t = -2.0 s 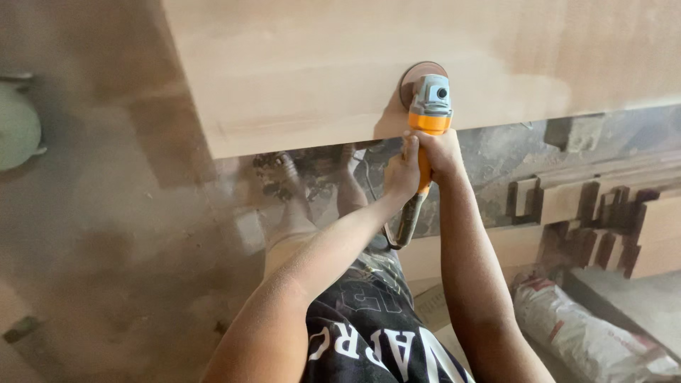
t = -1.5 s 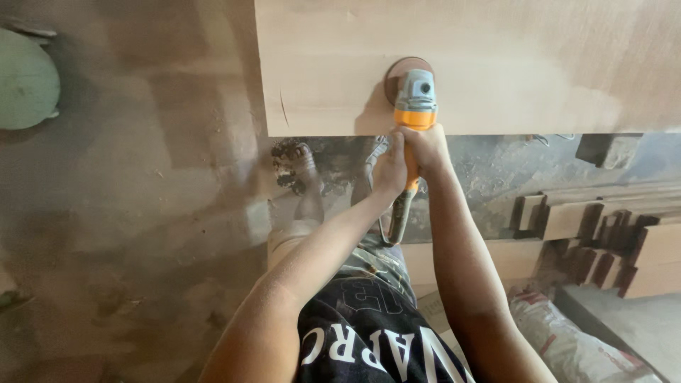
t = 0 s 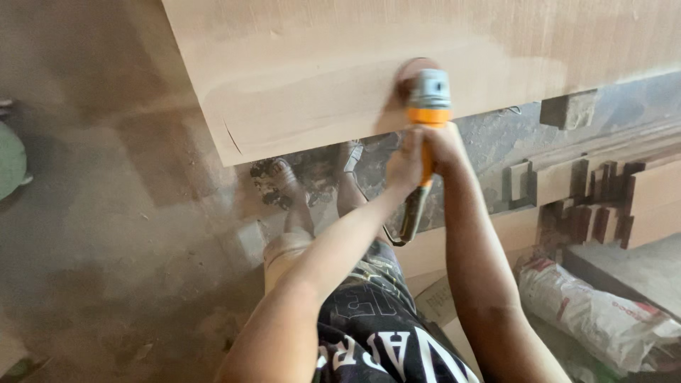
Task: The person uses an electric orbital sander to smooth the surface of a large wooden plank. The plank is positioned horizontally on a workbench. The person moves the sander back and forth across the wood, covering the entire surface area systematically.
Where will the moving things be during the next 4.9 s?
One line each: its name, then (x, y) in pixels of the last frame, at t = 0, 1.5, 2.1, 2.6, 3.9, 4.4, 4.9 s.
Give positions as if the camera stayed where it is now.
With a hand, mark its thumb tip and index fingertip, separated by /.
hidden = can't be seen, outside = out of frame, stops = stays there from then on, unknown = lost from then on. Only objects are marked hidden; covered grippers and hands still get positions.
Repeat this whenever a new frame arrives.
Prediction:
orange and grey electric sander: (428, 120) (227, 116) (304, 110) (334, 98) (458, 110) (437, 87) (350, 77)
left hand: (416, 132)/(417, 147) (213, 139)/(250, 132) (288, 127)/(306, 113) (315, 112)/(332, 116) (444, 123)/(440, 139) (431, 96)/(418, 121) (342, 90)/(347, 111)
right hand: (417, 130)/(419, 126) (211, 136)/(230, 132) (292, 124)/(302, 121) (316, 105)/(320, 105) (446, 116)/(445, 114) (421, 92)/(422, 90) (328, 87)/(330, 86)

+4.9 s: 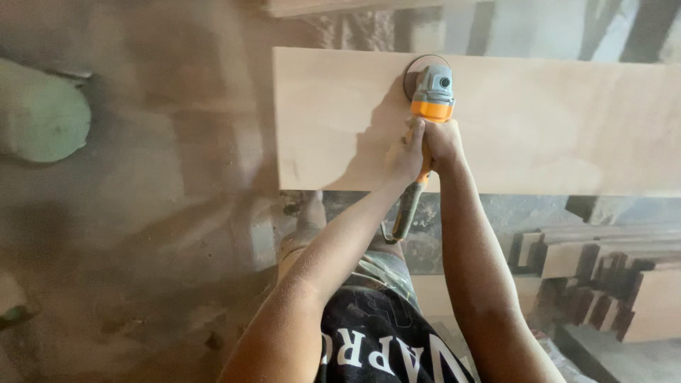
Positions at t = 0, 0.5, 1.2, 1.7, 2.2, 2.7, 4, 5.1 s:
orange and grey electric sander: (431, 115) (298, 102) (387, 115) (534, 127) (488, 114) (418, 103) (274, 111) (474, 127)
left hand: (420, 125)/(412, 142) (290, 119)/(314, 114) (374, 132)/(389, 131) (530, 134)/(515, 119) (478, 124)/(462, 144) (407, 114)/(410, 122) (260, 123)/(278, 114) (456, 134)/(460, 133)
right hand: (413, 120)/(414, 120) (284, 118)/(293, 117) (374, 126)/(380, 126) (515, 133)/(510, 129) (473, 116)/(471, 113) (401, 109)/(398, 108) (254, 124)/(267, 122) (464, 134)/(461, 131)

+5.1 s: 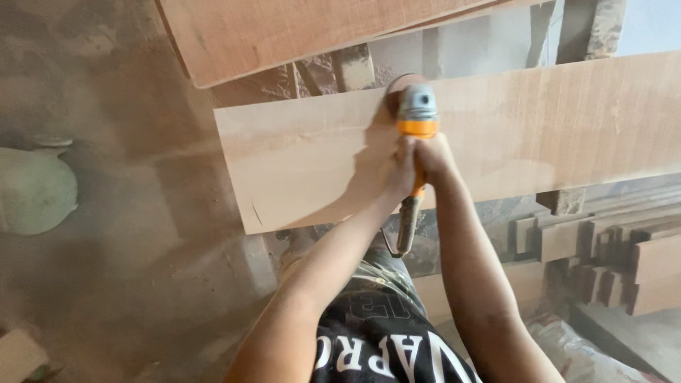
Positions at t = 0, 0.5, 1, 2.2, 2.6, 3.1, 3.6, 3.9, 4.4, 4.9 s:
orange and grey electric sander: (417, 132) (414, 121) (372, 121) (297, 142) (365, 133) (351, 144) (433, 141) (484, 135) (437, 136) (375, 136)
left hand: (402, 141)/(410, 138) (404, 132)/(406, 148) (363, 131)/(369, 146) (289, 153)/(316, 149) (355, 144)/(362, 153) (343, 158)/(361, 155) (421, 149)/(430, 149) (477, 145)/(465, 156) (429, 146)/(423, 162) (366, 147)/(372, 162)
right hand: (407, 141)/(404, 138) (400, 130)/(399, 128) (353, 132)/(356, 130) (275, 157)/(283, 152) (344, 141)/(345, 140) (332, 157)/(339, 154) (425, 151)/(419, 150) (470, 142)/(468, 139) (421, 143)/(420, 141) (358, 146)/(359, 143)

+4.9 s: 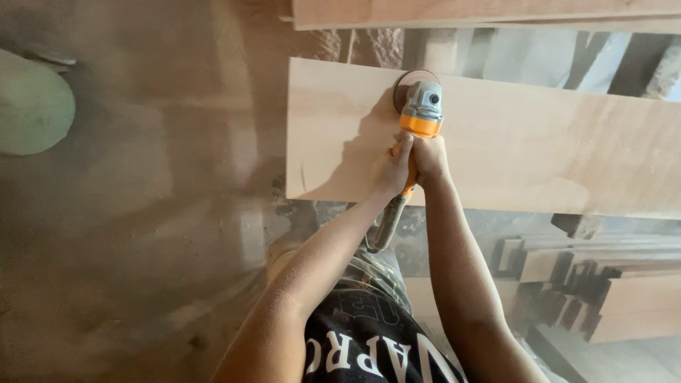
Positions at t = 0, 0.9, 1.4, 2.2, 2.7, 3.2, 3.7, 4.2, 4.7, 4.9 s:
orange and grey electric sander: (419, 129) (302, 129) (447, 152) (447, 146) (414, 133) (358, 122) (305, 132) (391, 123) (351, 115) (322, 111)
left hand: (409, 138)/(404, 155) (289, 145)/(306, 138) (439, 163)/(435, 160) (439, 153)/(427, 166) (403, 142)/(398, 156) (346, 133)/(356, 142) (293, 145)/(316, 139) (381, 132)/(380, 149) (341, 126)/(347, 141) (312, 121)/(328, 132)
right hand: (403, 135)/(403, 133) (281, 143)/(293, 140) (434, 160)/(433, 156) (431, 150)/(433, 149) (396, 138)/(399, 137) (337, 131)/(339, 129) (290, 144)/(297, 143) (371, 128)/(373, 126) (328, 121)/(332, 120) (298, 118)/(302, 117)

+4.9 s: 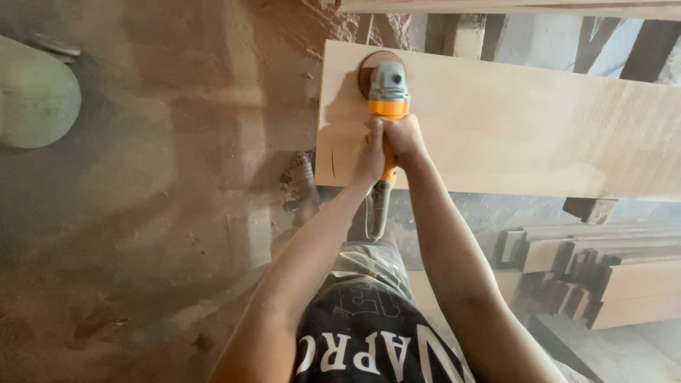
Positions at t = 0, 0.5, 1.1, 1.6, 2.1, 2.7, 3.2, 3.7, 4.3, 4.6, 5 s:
orange and grey electric sander: (388, 113) (347, 123) (440, 118) (356, 103) (432, 150) (422, 145) (363, 145) (371, 151) (543, 170) (589, 173) (554, 156)
left hand: (377, 123)/(383, 133) (333, 136)/(346, 127) (430, 125)/(420, 143) (344, 112)/(357, 120) (426, 158)/(421, 157) (413, 154)/(408, 166) (352, 159)/(367, 158) (355, 163)/(370, 159) (536, 180)/(518, 182) (587, 182)/(562, 190) (550, 163)/(524, 173)
right hand: (372, 121)/(374, 120) (336, 136)/(346, 134) (425, 123)/(426, 120) (344, 111)/(345, 112) (422, 158)/(419, 155) (406, 153)/(408, 151) (349, 158)/(354, 156) (360, 163)/(369, 162) (536, 178)/(532, 175) (574, 176)/(573, 173) (544, 160)/(542, 158)

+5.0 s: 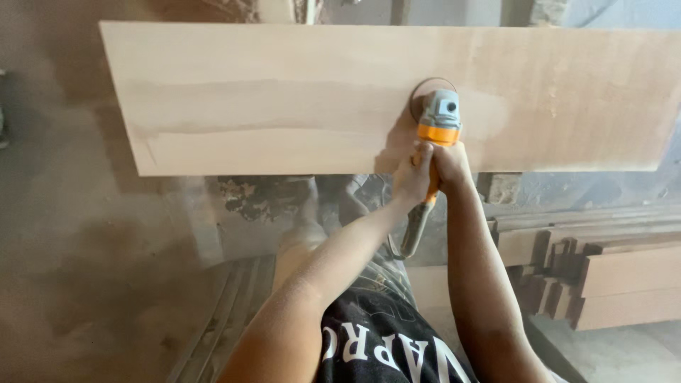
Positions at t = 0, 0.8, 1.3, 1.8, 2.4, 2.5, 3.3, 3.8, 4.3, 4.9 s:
orange and grey electric sander: (437, 137) (322, 117) (354, 116) (487, 124) (560, 108) (548, 105) (494, 100) (435, 88) (370, 91) (470, 101)
left hand: (429, 145)/(422, 158) (308, 135)/(327, 130) (341, 134)/(354, 131) (477, 136)/(472, 138) (545, 131)/(528, 156) (538, 131)/(521, 157) (486, 128)/(481, 152) (427, 117)/(436, 133) (371, 125)/(389, 133) (459, 133)/(456, 132)
right hand: (423, 142)/(424, 140) (309, 134)/(323, 134) (345, 133)/(359, 131) (478, 132)/(476, 131) (546, 108)/(543, 106) (536, 106)/(533, 106) (482, 104)/(481, 103) (418, 98)/(422, 98) (356, 106)/(368, 103) (463, 109)/(464, 103)

